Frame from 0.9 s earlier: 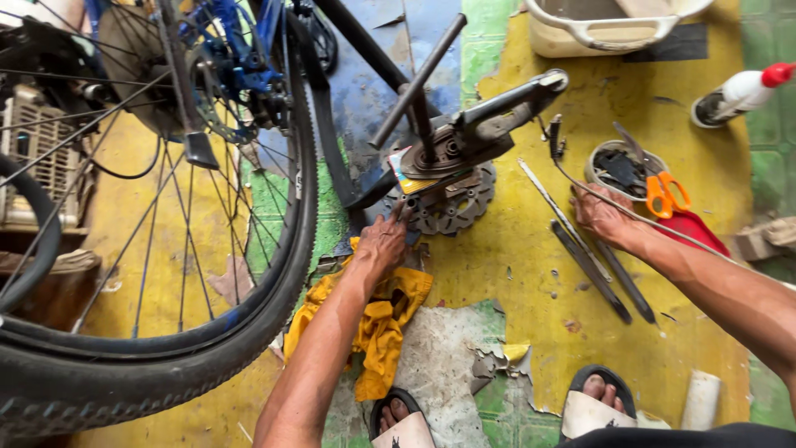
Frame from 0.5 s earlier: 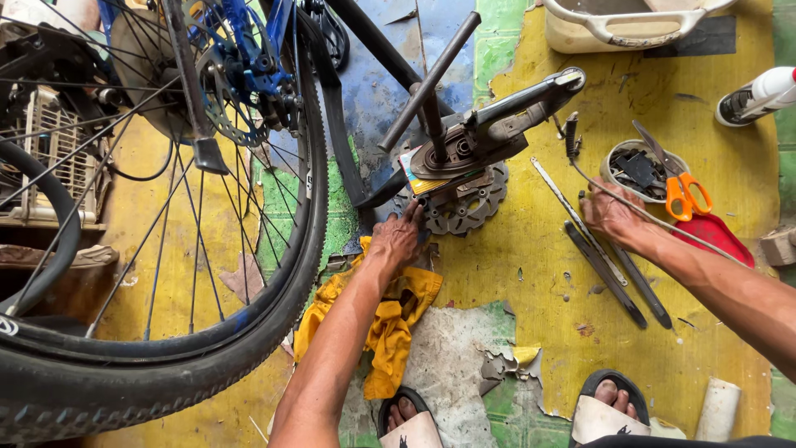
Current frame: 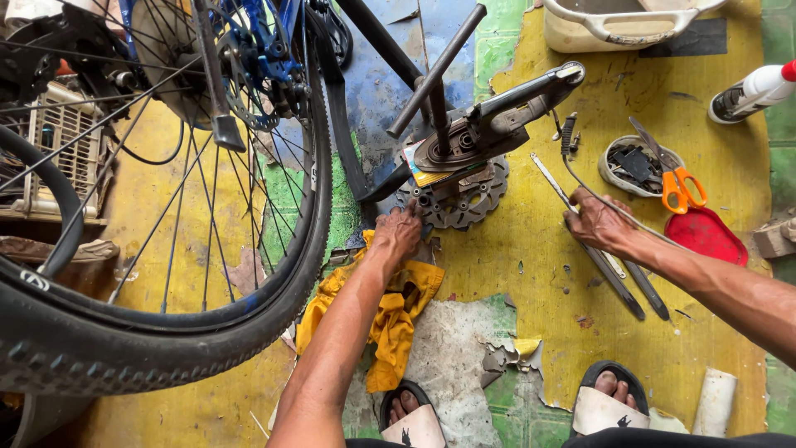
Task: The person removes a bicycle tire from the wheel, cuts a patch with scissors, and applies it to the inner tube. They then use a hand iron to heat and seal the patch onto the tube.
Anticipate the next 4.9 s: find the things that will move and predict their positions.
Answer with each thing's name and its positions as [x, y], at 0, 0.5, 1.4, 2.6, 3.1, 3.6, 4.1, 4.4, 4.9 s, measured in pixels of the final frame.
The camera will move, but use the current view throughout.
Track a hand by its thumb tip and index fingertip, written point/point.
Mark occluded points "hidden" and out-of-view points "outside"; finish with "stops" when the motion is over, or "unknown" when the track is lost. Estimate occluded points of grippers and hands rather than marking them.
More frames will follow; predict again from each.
left hand: [410, 230]/[423, 198] [413, 220]/[422, 200] [404, 233]/[403, 224] [388, 211]/[368, 216] [381, 203]/[365, 205] [384, 212]/[369, 213] [379, 215]/[366, 223] stops
right hand: [561, 210]/[567, 199] [537, 232]/[541, 226] [534, 228]/[537, 221] [597, 136]/[599, 134] [656, 147]/[665, 136] [627, 149]/[631, 136] [599, 149]/[602, 130] [606, 146]/[610, 133] [595, 149]/[604, 131]

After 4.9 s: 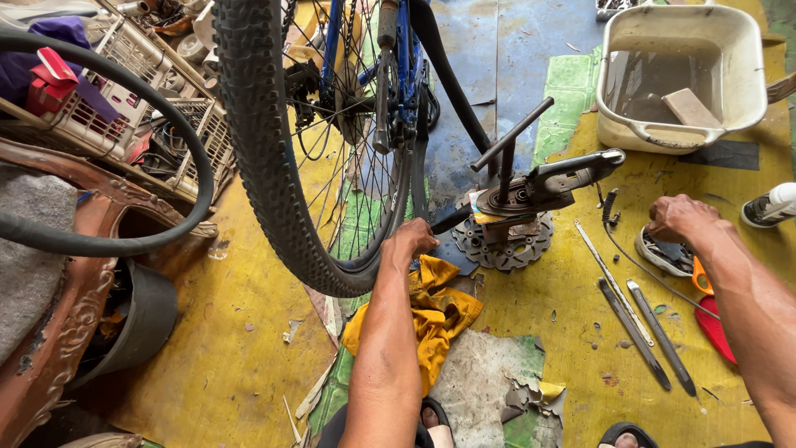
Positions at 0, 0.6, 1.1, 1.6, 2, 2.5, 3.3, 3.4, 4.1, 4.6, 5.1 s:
left hand: [439, 246]/[430, 250] [441, 200]/[432, 191] [444, 175]/[402, 133] [431, 212]/[419, 197] [439, 225]/[417, 195] [437, 230]/[418, 202] [438, 232]/[421, 207] [438, 233]/[421, 207] [438, 235]/[422, 210] [437, 236]/[423, 212] [441, 234]/[425, 217]

